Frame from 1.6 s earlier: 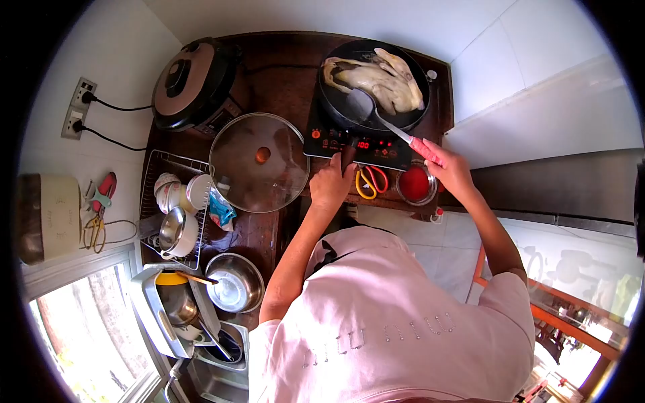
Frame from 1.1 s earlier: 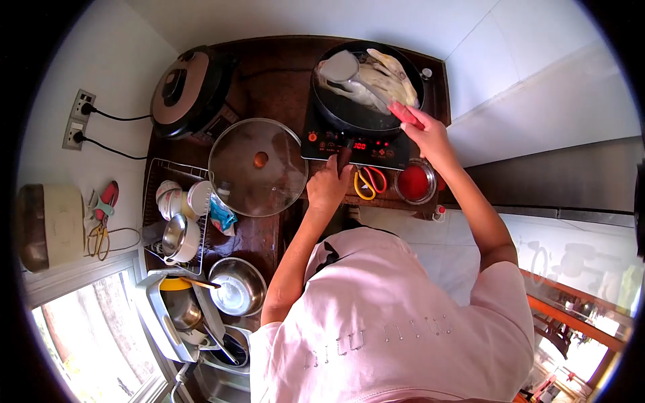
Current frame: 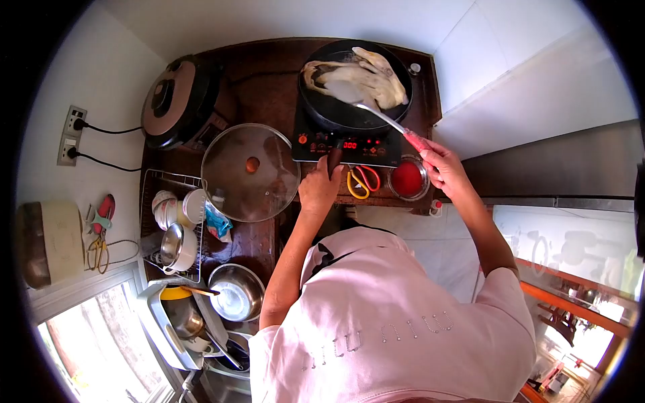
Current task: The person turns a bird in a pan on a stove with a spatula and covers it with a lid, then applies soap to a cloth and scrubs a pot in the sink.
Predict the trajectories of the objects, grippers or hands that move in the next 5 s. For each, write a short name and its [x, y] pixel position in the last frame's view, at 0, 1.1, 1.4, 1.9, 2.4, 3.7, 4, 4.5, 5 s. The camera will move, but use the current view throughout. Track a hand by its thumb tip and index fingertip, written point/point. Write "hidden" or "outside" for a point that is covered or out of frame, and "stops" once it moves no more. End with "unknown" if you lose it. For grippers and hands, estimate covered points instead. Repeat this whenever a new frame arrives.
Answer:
metal spatula with red handle: [383, 117] [386, 133] [374, 125] [362, 94] [374, 125] [359, 79] [347, 88] [363, 94] [398, 64]
right hand: [424, 152]/[415, 140] [429, 149]/[415, 146] [413, 146]/[405, 134] [401, 127]/[396, 111] [412, 152]/[411, 130] [384, 100]/[388, 86] [376, 108]/[382, 99] [403, 121]/[399, 97] [423, 75]/[433, 77]

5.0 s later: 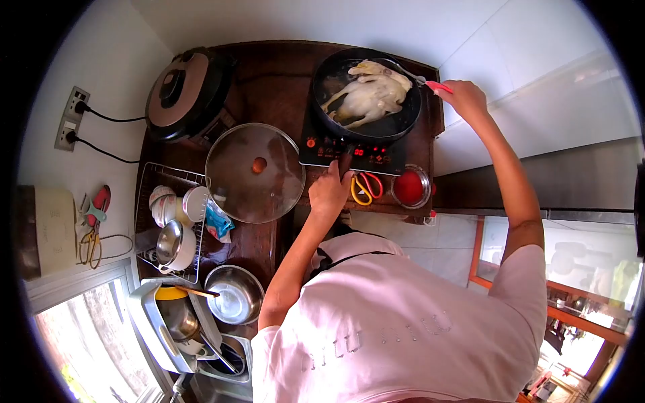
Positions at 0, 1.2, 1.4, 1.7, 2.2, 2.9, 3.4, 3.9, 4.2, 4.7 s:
metal spatula with red handle: [413, 77] [400, 117] [369, 134] [360, 125] [346, 129] [346, 135] [347, 140] [348, 141] [349, 144] [344, 148]
left hand: [351, 174]/[335, 164] [374, 176]/[364, 157] [395, 172]/[393, 160] [386, 150]/[388, 150] [383, 160]/[380, 155] [382, 170]/[378, 161] [384, 172]/[380, 165] [384, 173]/[379, 166] [383, 180]/[380, 173] [378, 182]/[374, 175]
right hand: [436, 90]/[445, 92] [438, 163]/[415, 173] [409, 182]/[398, 199] [407, 134]/[410, 135] [398, 67]/[398, 68] stops

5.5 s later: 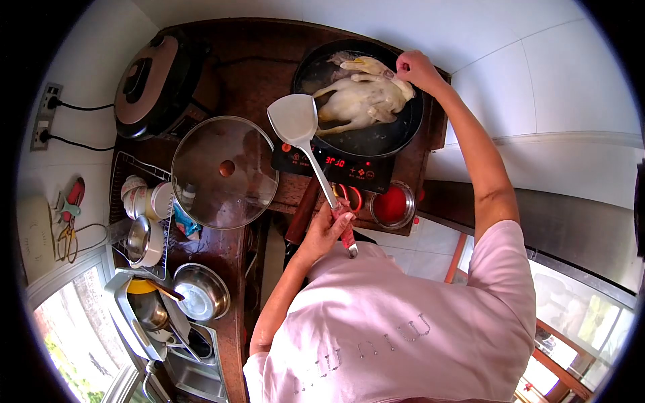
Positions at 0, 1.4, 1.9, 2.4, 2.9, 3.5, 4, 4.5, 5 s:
metal spatula with red handle: [316, 168] [392, 181] [431, 188] [462, 182] [478, 182] [470, 168] [419, 145] [218, 294] [220, 304]
glass lid with brown knob: [226, 171] [226, 171] [224, 177] [214, 171] [327, 117] [366, 97] [349, 102] stops
left hand: [348, 215]/[346, 204] [245, 175]/[229, 165] [231, 179]/[225, 173] [217, 174]/[209, 159] [333, 106]/[319, 92] [379, 89]/[372, 85] [375, 109]/[364, 85] [236, 267]/[236, 256] [238, 322]/[240, 316]
right hand: [400, 72]/[403, 69] [392, 233]/[399, 214] [407, 232]/[413, 223] [423, 222]/[424, 225] [439, 220]/[438, 225] [442, 220]/[443, 220] [414, 199]/[412, 196] [305, 280]/[303, 271] [284, 287]/[289, 285]

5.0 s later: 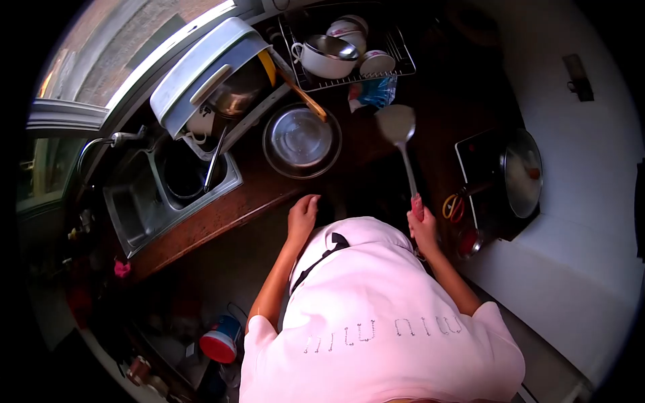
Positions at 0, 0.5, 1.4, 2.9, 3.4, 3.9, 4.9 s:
metal spatula with red handle: [407, 166] [408, 126] [373, 136] hidden hidden hidden hidden
tan pot with black interior: [192, 170] [192, 170] [192, 170] [178, 170] [144, 195] [137, 206] [145, 207]
left hand: [315, 198]/[317, 196] [309, 188]/[311, 185] [226, 261]/[228, 256] [161, 282]/[164, 278] [148, 294]/[150, 291] [156, 298]/[158, 295] [137, 280]/[140, 274]
right hand: [408, 213]/[411, 216] [397, 145]/[398, 150] [317, 193]/[325, 195] [158, 189]/[164, 186] [121, 222]/[127, 218] [116, 218]/[121, 216] [127, 246]/[123, 242]

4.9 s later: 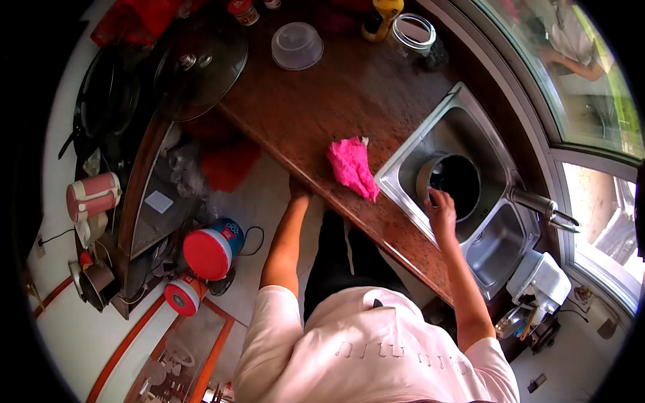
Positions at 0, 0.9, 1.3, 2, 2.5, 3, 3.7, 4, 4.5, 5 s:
pink cloth: [353, 166] [358, 149] [388, 185] [442, 222] [434, 220] [432, 218] [438, 184] stops
yellow dish soap pump bottle: hidden [308, 210] [316, 259] [431, 241] [464, 256] [466, 255] [433, 260] [373, 268] [318, 240] hidden
left hand: [298, 163]/[304, 158] [304, 215]/[302, 207] [309, 268]/[301, 260] [414, 255]/[414, 246] [476, 238]/[476, 227] [474, 238]/[478, 226] [424, 274]/[417, 261] [356, 289]/[344, 278] [317, 237]/[306, 230] [314, 179]/[312, 175]
right hand: [428, 202]/[431, 190] [358, 162]/[351, 148] [404, 169]/[404, 156] [487, 227]/[475, 216] [486, 224]/[473, 217] [488, 226]/[479, 222] [480, 215]/[484, 204] [525, 220]/[539, 218] [506, 215]/[519, 212] [491, 205]/[488, 204]

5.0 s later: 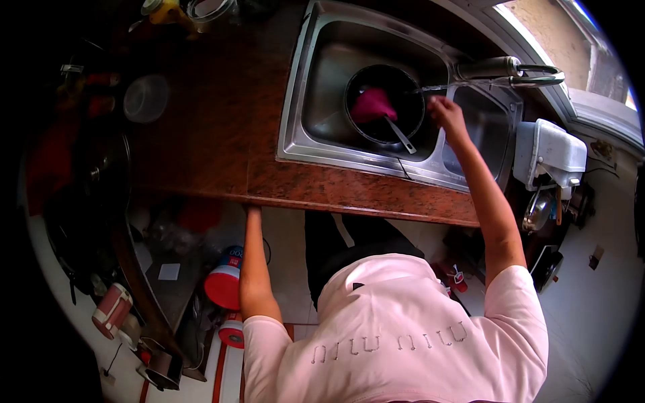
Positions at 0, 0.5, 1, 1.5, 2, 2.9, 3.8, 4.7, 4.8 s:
metal ladle: [397, 132] [397, 132] [385, 129] [398, 131] [392, 128] [373, 119] [365, 100] [376, 104] [378, 104]
pink cloth: [372, 105] [372, 105] [372, 105] [368, 108] [388, 98] [364, 104] [387, 104] [362, 118] [361, 121]
left hand: [247, 182]/[246, 179] [236, 173]/[239, 169] [256, 182]/[254, 180] [405, 161]/[395, 143] [396, 141]/[382, 132] [370, 130]/[371, 137] [357, 124]/[351, 121] [358, 135]/[352, 133] [360, 137]/[354, 134]
right hand: [432, 99]/[429, 99] [413, 130]/[416, 124] [389, 141]/[398, 142] [371, 114]/[374, 102] [395, 100]/[401, 95] [370, 110]/[371, 103] [385, 108]/[382, 99] [367, 129]/[359, 120] [371, 127]/[361, 120]

